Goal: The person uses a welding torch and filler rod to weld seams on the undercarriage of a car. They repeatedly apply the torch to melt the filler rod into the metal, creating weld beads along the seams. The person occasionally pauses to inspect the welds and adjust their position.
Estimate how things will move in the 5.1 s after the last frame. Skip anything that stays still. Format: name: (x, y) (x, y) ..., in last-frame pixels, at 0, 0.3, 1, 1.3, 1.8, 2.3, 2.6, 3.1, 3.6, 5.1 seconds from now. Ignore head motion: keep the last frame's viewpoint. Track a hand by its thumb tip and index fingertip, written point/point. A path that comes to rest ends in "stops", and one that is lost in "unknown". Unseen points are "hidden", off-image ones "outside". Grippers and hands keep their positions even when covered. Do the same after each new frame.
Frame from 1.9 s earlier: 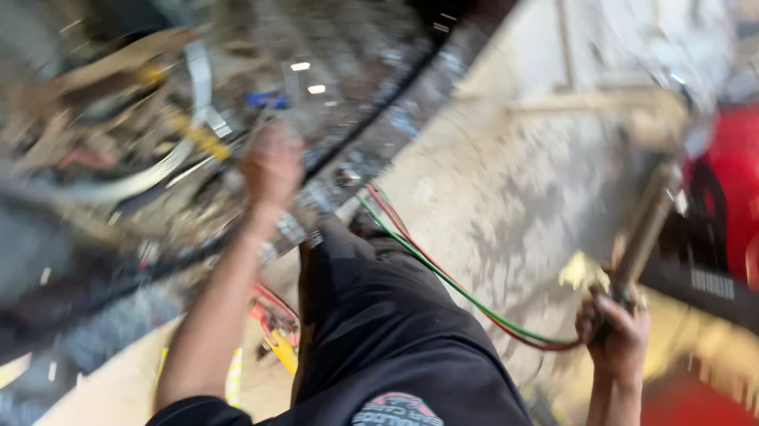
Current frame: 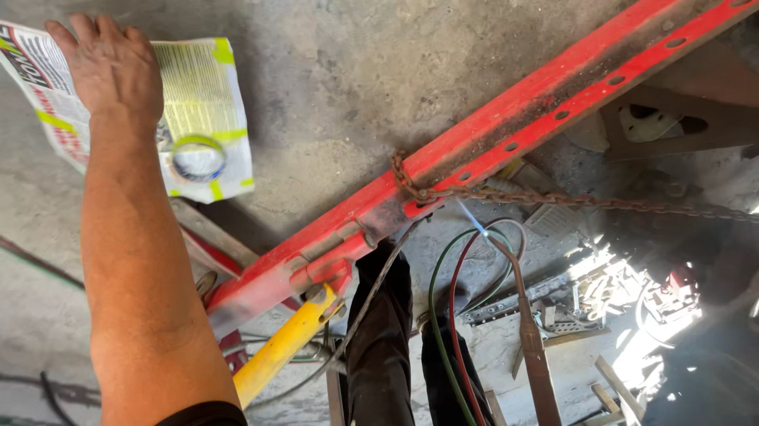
brass welding torch: hidden (540, 375) outside outside outside outside outside outside outside outside
newspaper with yellow tape: (166, 112) (88, 124) outside outside outside outside outside outside stops
left hand: (136, 44)/(123, 16) outside outside outside outside outside outside outside outside unknown

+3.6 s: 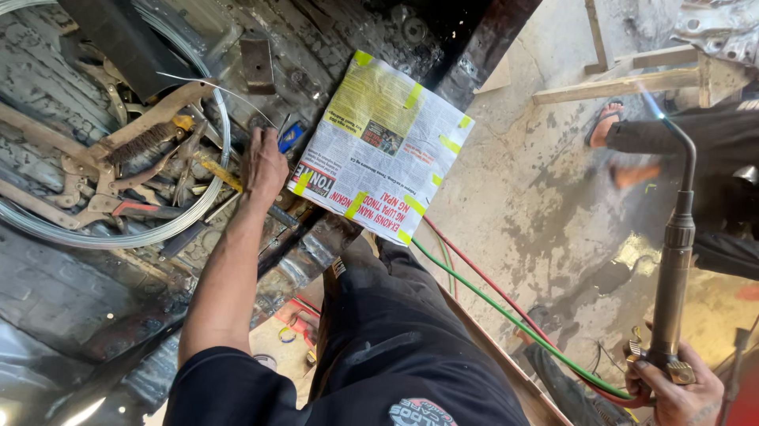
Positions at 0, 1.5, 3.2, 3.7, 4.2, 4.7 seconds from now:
brass welding torch: (675, 260) (576, 277) hidden outside (677, 193) (692, 149)
newspaper with yellow tape: (382, 147) (382, 147) (382, 147) (382, 147) (380, 131) (400, 126)
bent filler wire: (231, 92) hidden hidden hidden outside outside
blue lighter: (291, 137) hidden hidden hidden (395, 5) (395, 5)
right hand: (638, 364)/(650, 334) (556, 365)/(570, 334) (718, 410)/(727, 383) (710, 367)/(718, 340) (682, 275)/(691, 243) (707, 230)/(725, 191)

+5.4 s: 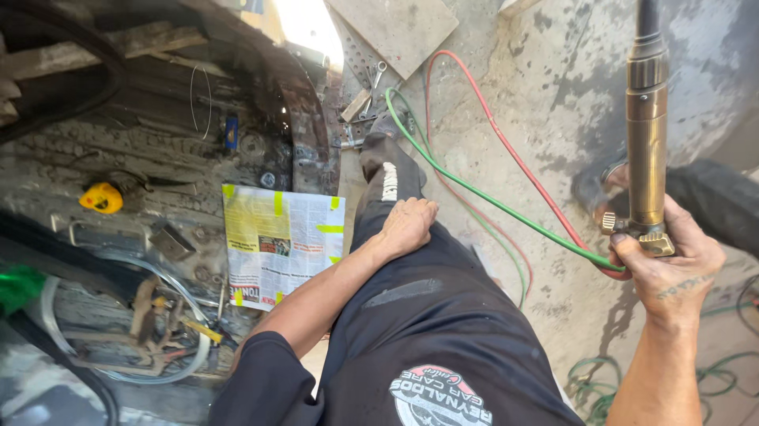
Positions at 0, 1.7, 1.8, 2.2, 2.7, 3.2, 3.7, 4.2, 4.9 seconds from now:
brass welding torch: (646, 124) (650, 239) (641, 229) (616, 193) (554, 226) (576, 210) (628, 225) (648, 270) (607, 183)
newspaper with yellow tape: (282, 246) (282, 246) (282, 246) (282, 246) (282, 246) (282, 246) (265, 237) (280, 228) (275, 200)
left hand: (426, 226)/(430, 220) (369, 263)/(366, 261) (281, 204)/(287, 179) (276, 208)/(270, 191) (284, 166)/(285, 167) (281, 181)/(278, 171) (287, 203)/(273, 184) (321, 212)/(288, 169) (314, 202)/(279, 167)
right hand: (618, 236)/(638, 191) (622, 263)/(618, 256) (609, 259)/(608, 250) (574, 263)/(584, 245) (520, 286)/(541, 266) (532, 273)/(549, 253) (582, 280)/(590, 272) (624, 296)/(623, 282) (565, 261)/(571, 245)

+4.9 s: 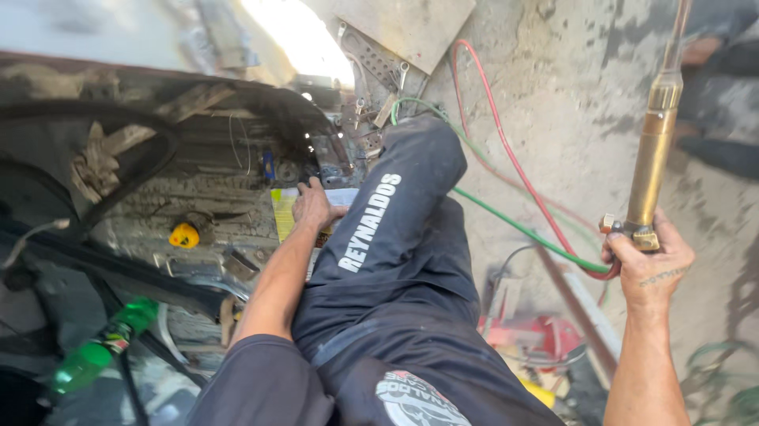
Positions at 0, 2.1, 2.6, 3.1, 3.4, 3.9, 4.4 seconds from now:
brass welding torch: (656, 136) hidden hidden hidden (470, 374) (517, 335) (511, 314)
newspaper with yellow tape: (308, 213) (301, 185) stops
left hand: (352, 208)/(316, 182) (293, 205)/(290, 209) (288, 202)/(283, 202) (286, 177)/(287, 180) (301, 183)/(298, 185) (300, 189)/(291, 195) (232, 94)/(222, 74)
right hand: (617, 232)/(623, 213) (484, 274)/(474, 272) unknown

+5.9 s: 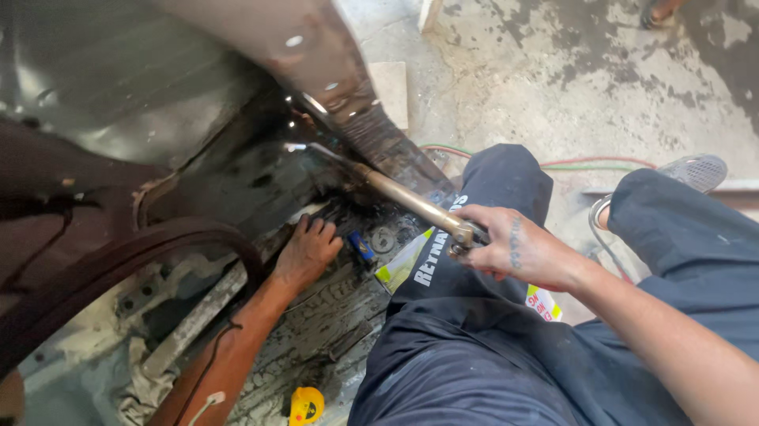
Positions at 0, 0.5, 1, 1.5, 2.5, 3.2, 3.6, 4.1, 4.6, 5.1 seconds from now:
brass welding torch: (397, 193) (343, 164) (340, 165) (334, 154) (411, 258) (365, 260) (367, 266) (422, 273) (392, 272) (399, 228)
bent filler wire: hidden (310, 208) (319, 235) (309, 239) hidden hidden hidden (316, 259) stops
yellow-handled hammer: hidden hidden hidden hidden hidden outside outside outside (375, 218) (372, 233)
left hand: (325, 252)/(331, 244) (303, 244)/(303, 243) (334, 273)/(327, 264) (321, 294)/(308, 282) (352, 300)/(362, 277) (342, 216)/(363, 214) (343, 249)/(367, 257) (435, 277)/(453, 278) (410, 274)/(428, 274) (415, 227)/(430, 236)
right hand: (465, 258)/(446, 225) (421, 228)/(383, 173) (399, 227)/(368, 184) (394, 212)/(363, 169) (450, 332)/(435, 285) outside outside outside (417, 206)/(414, 193) (473, 314)/(456, 260)

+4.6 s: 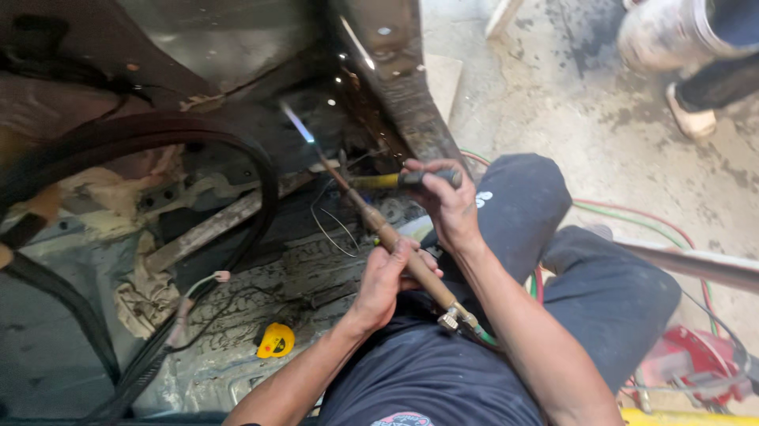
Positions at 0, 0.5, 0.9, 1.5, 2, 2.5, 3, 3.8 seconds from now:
brass welding torch: (385, 234) (405, 197) (406, 192) (409, 177) (413, 181) (412, 184) (411, 178) (405, 179)
black rubber weatherstrip: (255, 154) (255, 154) (255, 154) (99, 179) (160, 219) (143, 242) outside outside
foam-wrapped wiring harness: (30, 222) (30, 222) (30, 222) (30, 222) (30, 222) (30, 222) outside outside
left hand: (402, 240)/(420, 248) (420, 197)/(432, 213) (337, 190)/(286, 171) (113, 275)/(88, 269) (169, 269)/(135, 268) (191, 254)/(129, 228) outside outside
right hand: (427, 176)/(429, 164) (452, 300)/(452, 245) (462, 282)/(461, 230) (462, 264)/(464, 223) (467, 274)/(465, 228) (468, 279)/(466, 232) (464, 272)/(464, 229) (465, 275)/(460, 228)

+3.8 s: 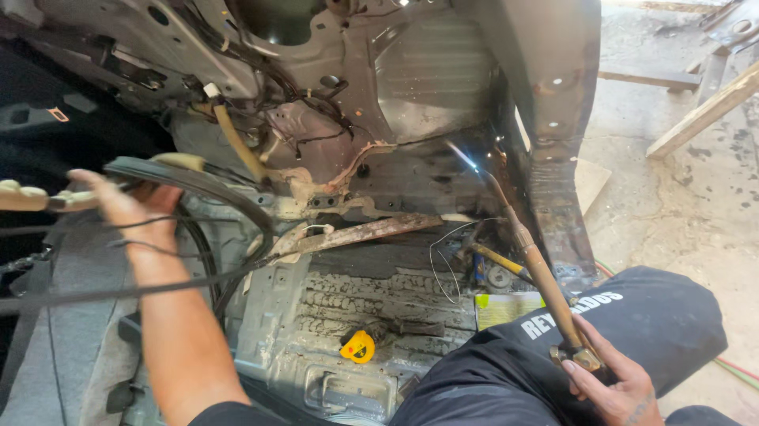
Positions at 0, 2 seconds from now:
black rubber weatherstrip: (213, 192) (283, 181)
foam-wrapped wiring harness: (83, 199) (129, 162)
left hand: (75, 171)/(133, 174) (0, 158)/(50, 184)

